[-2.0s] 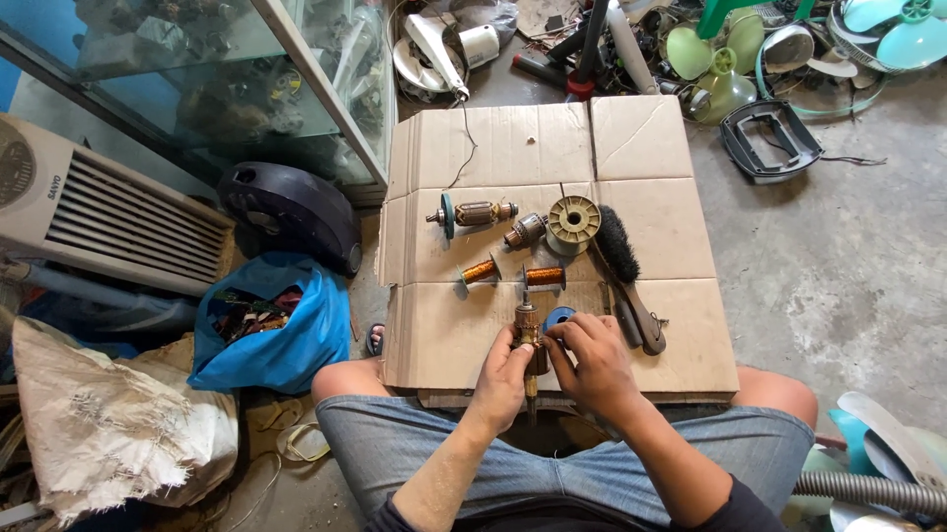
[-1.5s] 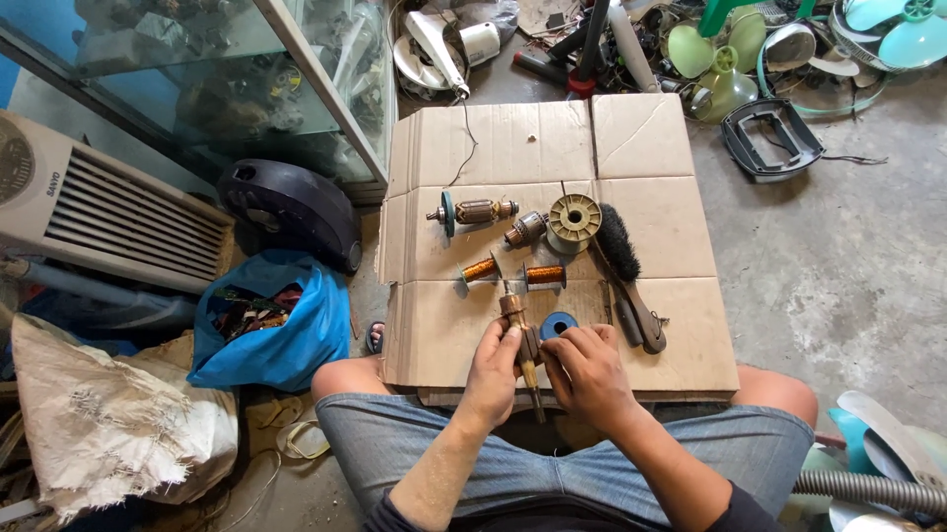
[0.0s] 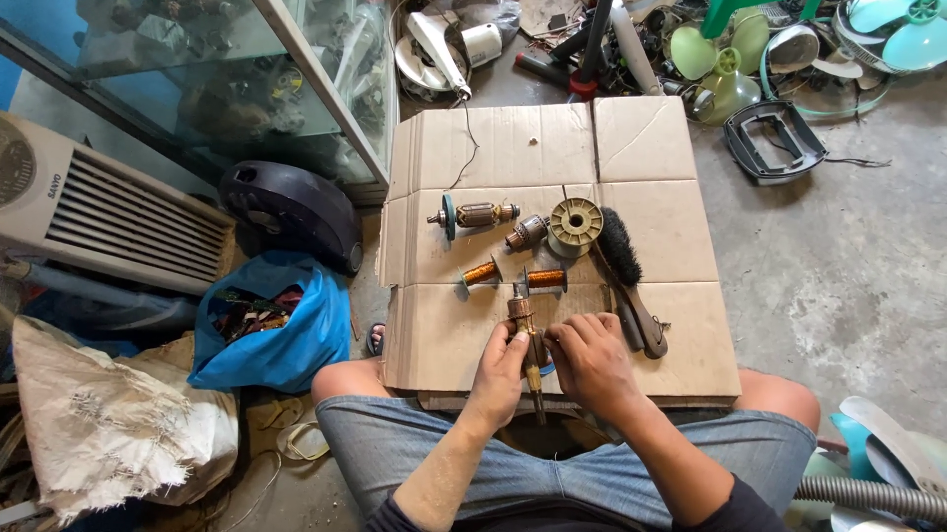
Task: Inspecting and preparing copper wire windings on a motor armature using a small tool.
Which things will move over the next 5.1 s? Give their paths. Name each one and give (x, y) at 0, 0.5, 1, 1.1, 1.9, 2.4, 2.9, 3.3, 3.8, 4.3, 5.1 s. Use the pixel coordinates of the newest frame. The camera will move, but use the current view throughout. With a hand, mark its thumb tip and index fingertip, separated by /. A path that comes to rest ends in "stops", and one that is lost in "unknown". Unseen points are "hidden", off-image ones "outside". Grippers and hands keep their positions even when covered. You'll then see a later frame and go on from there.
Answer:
motor armature with copper commutator and long shaft: (528, 346) (521, 337) (530, 344) (531, 344) (523, 347) (515, 339) (497, 338) (518, 357) (504, 354) (489, 351) (488, 351)
left hand: (520, 334)/(531, 324) (511, 321)/(521, 319) (526, 328)/(532, 326) (528, 328)/(535, 326) (533, 334)/(535, 333) (531, 336)/(532, 334) (509, 331)/(509, 325) (529, 351)/(532, 343) (515, 346)/(520, 342) (500, 341)/(503, 337) (499, 342)/(501, 336)
right hand: (547, 338)/(550, 339) (538, 355)/(539, 355) (542, 340)/(547, 340) (543, 337)/(548, 338) (543, 335)/(551, 338) (547, 349)/(552, 343) (570, 326)/(567, 317) (583, 334)/(580, 327) (584, 354)/(586, 349) (579, 372)/(581, 373) (613, 309)/(610, 302)

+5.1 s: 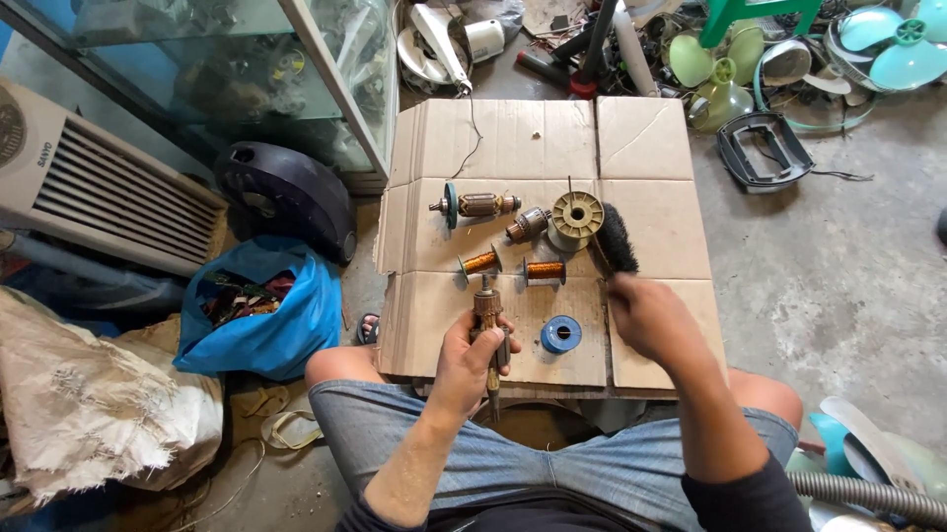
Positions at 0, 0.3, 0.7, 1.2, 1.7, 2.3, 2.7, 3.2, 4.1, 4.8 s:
motor armature with copper commutator and long shaft: (490, 337) (494, 336) (495, 336) (481, 333) (452, 331) (464, 331) (463, 332) (470, 332) (463, 329) (528, 346)
thin copper wire strand: hidden hidden (555, 293) (558, 289) (560, 285) (524, 282) (545, 284) (570, 285) (563, 408) hidden
left hand: (502, 328)/(503, 323) (504, 326)/(505, 321) (507, 327)/(509, 323) (493, 319)/(495, 315) (458, 317)/(460, 308) (471, 322)/(473, 312) (471, 321)/(473, 312) (477, 321)/(478, 314) (470, 317)/(471, 310) (541, 351)/(544, 340)
right hand: (611, 303)/(608, 295) (557, 341)/(546, 339) (600, 288)/(597, 278) (565, 311)/(553, 305) (629, 254)/(625, 247) (565, 258)/(563, 246) (545, 332)/(537, 329) (620, 265)/(614, 253) (582, 390)/(577, 398) (552, 375)/(564, 331)

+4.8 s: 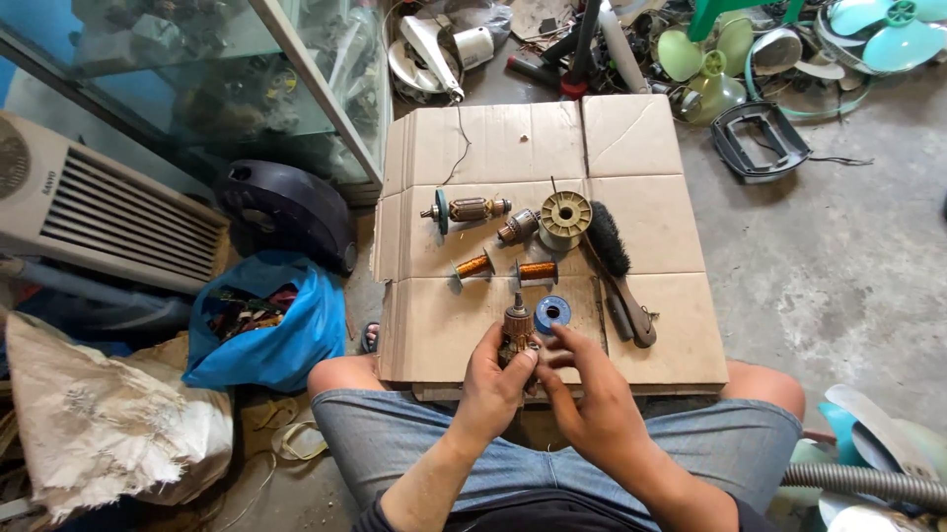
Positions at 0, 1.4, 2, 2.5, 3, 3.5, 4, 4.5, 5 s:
motor armature with copper commutator and long shaft: (519, 346) (537, 353) (548, 351) (535, 352) (531, 347) (542, 350) (543, 348) (537, 344) (531, 337)
left hand: (532, 350)/(535, 339) (541, 346)/(541, 338) (554, 358)/(558, 326) (535, 343)/(542, 327) (529, 332)/(534, 333) (543, 345)/(553, 337) (553, 355)/(553, 335) (537, 336)/(546, 322) (521, 321)/(535, 319)
right hand: (542, 373)/(553, 328) (562, 382)/(555, 370) (569, 345)/(564, 341) (560, 353)/(554, 349) (551, 378)/(549, 376) (557, 352)/(557, 349) (561, 342)/(561, 339) (561, 349)/(561, 346) (546, 371)/(544, 370)

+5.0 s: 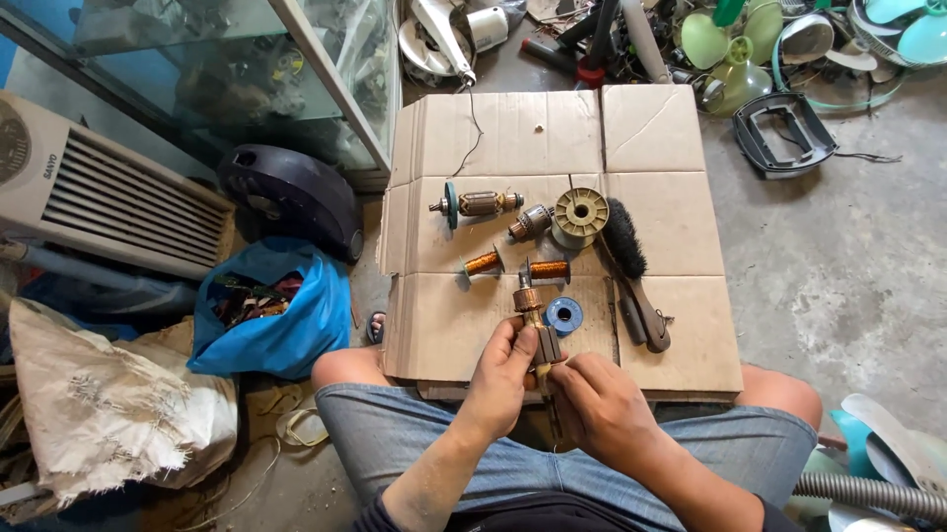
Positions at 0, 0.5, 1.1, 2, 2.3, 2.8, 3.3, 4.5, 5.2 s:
left hand: (530, 326)/(544, 324) (546, 343)/(555, 340) (538, 342)/(548, 334) (519, 328)/(524, 329) (534, 340)/(533, 337) (547, 350)/(550, 345) (525, 338)/(537, 331) (528, 338)/(539, 340) (522, 328)/(532, 325)
right hand: (556, 382)/(553, 381) (560, 364)/(559, 356) (565, 351)/(564, 351) (540, 388)/(540, 379) (547, 377)/(544, 370) (551, 350)/(550, 347) (553, 349)/(553, 349) (547, 347)/(543, 346) (552, 336)/(551, 339)

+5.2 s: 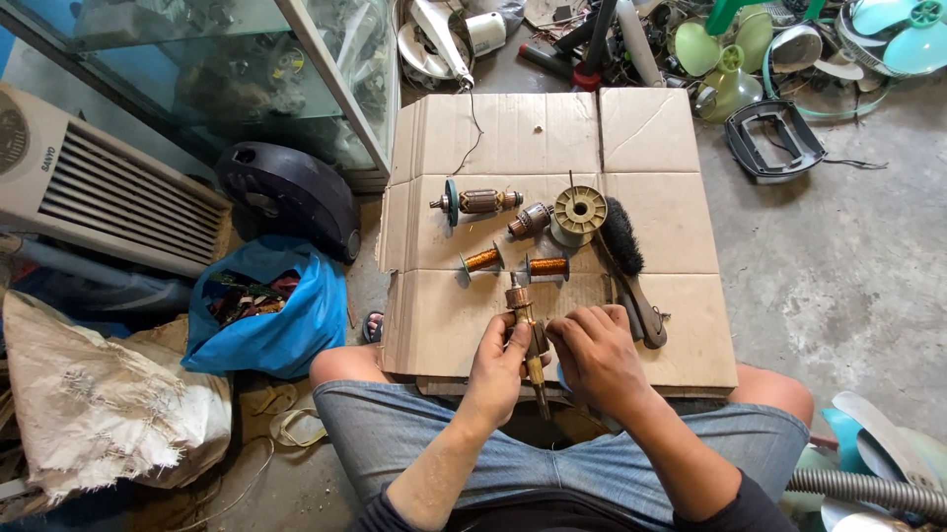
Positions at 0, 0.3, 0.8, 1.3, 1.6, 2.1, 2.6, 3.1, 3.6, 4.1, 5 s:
motor armature with copper commutator and long shaft: (527, 337) (529, 319) (524, 297) (503, 304) (504, 317) (502, 322) (507, 321) (474, 309) (484, 315) (499, 320) (499, 321)
small blue wire spool: (562, 312) (562, 312) (562, 312) (581, 339) (573, 333) (545, 327) stops
left hand: (523, 322)/(532, 320) (520, 303)/(532, 302) (546, 291)/(533, 279) (521, 301)/(509, 287) (526, 316)/(514, 299) (522, 320)/(509, 304) (529, 323)/(516, 306) (491, 306)/(478, 290) (504, 311)/(490, 295) (520, 319)/(508, 305) (520, 319)/(508, 304)
right hand: (553, 328)/(552, 332) (553, 315)/(553, 320) (569, 335)/(579, 303) (576, 355)/(585, 317) (552, 350)/(550, 339) (613, 332)/(616, 326) (561, 336)/(559, 323) (620, 325)/(619, 317) (579, 321)/(583, 325) (567, 288)/(560, 293) (556, 289)/(561, 293)

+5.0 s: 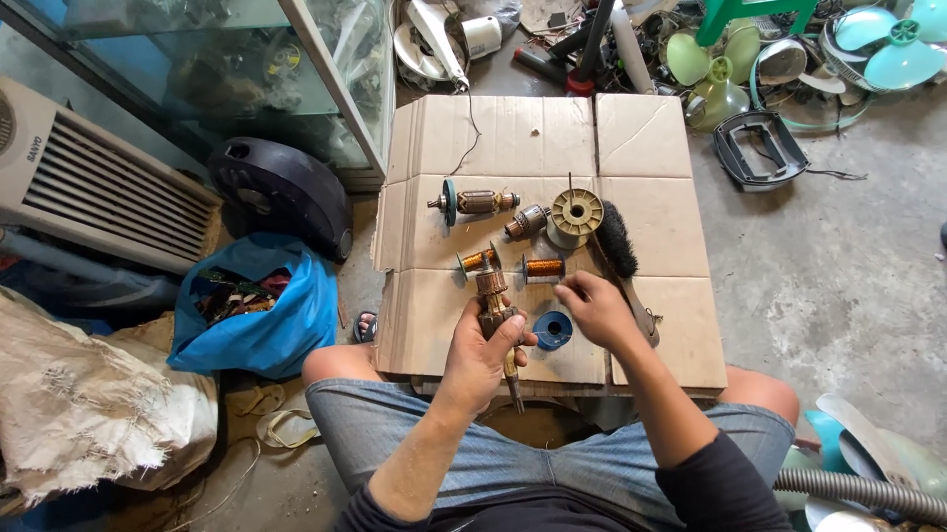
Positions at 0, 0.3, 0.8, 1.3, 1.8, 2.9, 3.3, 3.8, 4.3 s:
motor armature with copper commutator and long shaft: (499, 319) (492, 318) (499, 318) (497, 320) (490, 318) (487, 316) (462, 314) stops
left hand: (520, 317)/(508, 302) (514, 314)/(502, 300) (516, 312)/(508, 297) (513, 314)/(506, 300) (507, 311)/(499, 297) (504, 308)/(495, 295) (476, 304)/(466, 291) stops
right hand: (553, 289)/(558, 293) (538, 303)/(536, 304) (564, 300)/(574, 266) (539, 297)/(535, 284) (551, 300)/(560, 275) (543, 369)/(535, 342) (596, 355)/(586, 350) (544, 382)/(553, 384) (526, 356)/(528, 362)

